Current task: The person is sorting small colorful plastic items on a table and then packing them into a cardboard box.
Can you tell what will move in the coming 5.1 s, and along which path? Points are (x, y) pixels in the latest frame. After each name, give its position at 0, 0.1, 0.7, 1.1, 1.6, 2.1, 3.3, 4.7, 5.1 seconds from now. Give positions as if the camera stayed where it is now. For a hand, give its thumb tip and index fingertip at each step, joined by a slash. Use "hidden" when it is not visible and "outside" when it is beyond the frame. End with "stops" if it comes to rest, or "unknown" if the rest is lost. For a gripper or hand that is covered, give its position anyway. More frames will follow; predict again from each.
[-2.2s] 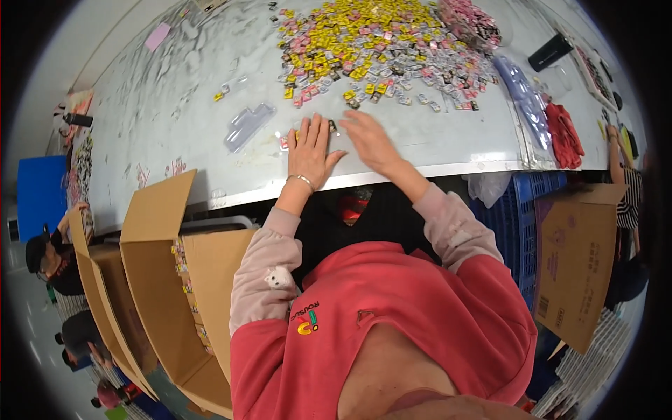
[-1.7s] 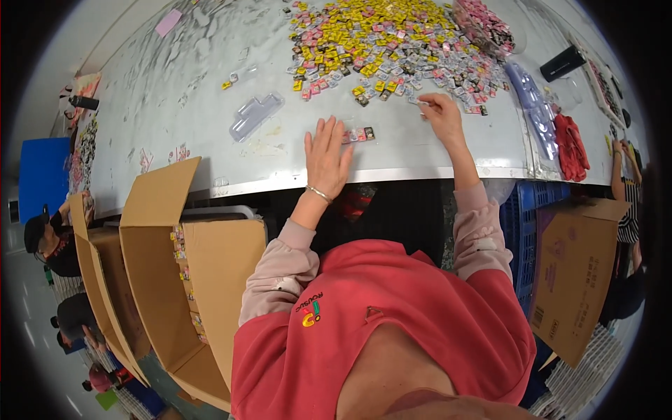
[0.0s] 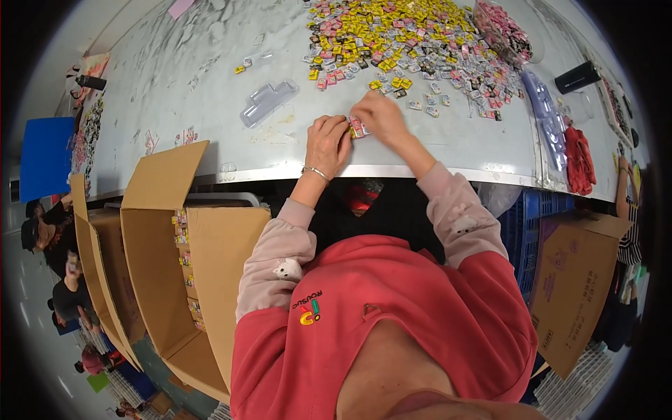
clear blister tray with colorful pieces: (358, 127) (360, 128) (363, 127) (362, 128) (366, 125) (356, 122) (195, 242) (192, 231) (188, 232)
left hand: (345, 133)/(348, 120) (333, 127)/(336, 116) (352, 135)/(346, 111) (357, 146)/(346, 116) (347, 136)/(343, 114) (324, 119)/(320, 103) (178, 252)/(180, 251) (215, 238)/(210, 230) (214, 209)/(218, 197)
right hand: (359, 109)/(360, 107) (374, 97)/(372, 93) (385, 96)/(379, 89) (359, 114)/(361, 110) (390, 117)/(388, 108) (392, 112)/(387, 97) (322, 106)/(320, 102) (324, 98)/(323, 95) (321, 100)/(321, 97)

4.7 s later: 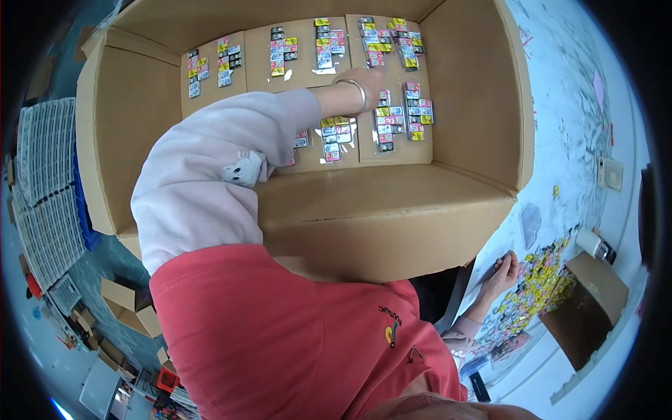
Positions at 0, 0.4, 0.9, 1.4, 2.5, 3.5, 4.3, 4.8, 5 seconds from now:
empty clear blister tray: hidden hidden hidden hidden hidden (539, 235) (498, 268) (514, 253) (514, 253)
left hand: (375, 92)/(380, 79) (415, 94)/(427, 98) (400, 88)/(418, 85) (392, 95)/(414, 82) (368, 95)/(356, 88) (544, 244)/(555, 240) (480, 258)/(494, 253) (484, 293)/(501, 289) (481, 296)/(498, 293)
right hand: (510, 256)/(511, 253) (509, 255)/(510, 251) (508, 253)/(508, 249) (505, 252)/(506, 248) (502, 253)/(504, 248) (520, 237)/(521, 236) (525, 287)/(530, 295) (502, 295)/(509, 294) (484, 335)/(486, 342)

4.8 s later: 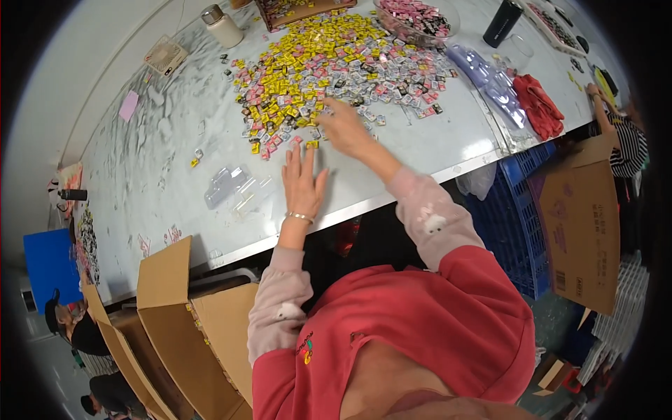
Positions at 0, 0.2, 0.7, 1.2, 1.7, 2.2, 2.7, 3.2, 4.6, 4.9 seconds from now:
small yellow plastic piece: (312, 144) (311, 145) (318, 160) (319, 162) (319, 162) (327, 163) (331, 180) (332, 184) stops
small white plastic piece: hidden hidden hidden hidden hidden hidden (343, 177) hidden (323, 191) hidden
left hand: (323, 172)/(309, 149) (336, 163)/(321, 140) (349, 177)/(337, 155) (304, 148)/(292, 134) (300, 173)/(288, 157) (324, 177)/(323, 165) (328, 189)/(331, 172) (329, 189)/(329, 176) (333, 196)/(327, 180) (337, 197)/(329, 181)
right hand: (328, 122)/(322, 113) (406, 91)/(416, 78) (378, 147)/(384, 134) (337, 149)/(333, 132) (354, 138)/(347, 125) (344, 173)/(338, 170) (349, 119)/(345, 111) (353, 157)/(354, 148) (329, 126)/(327, 123) (332, 165)/(333, 162)

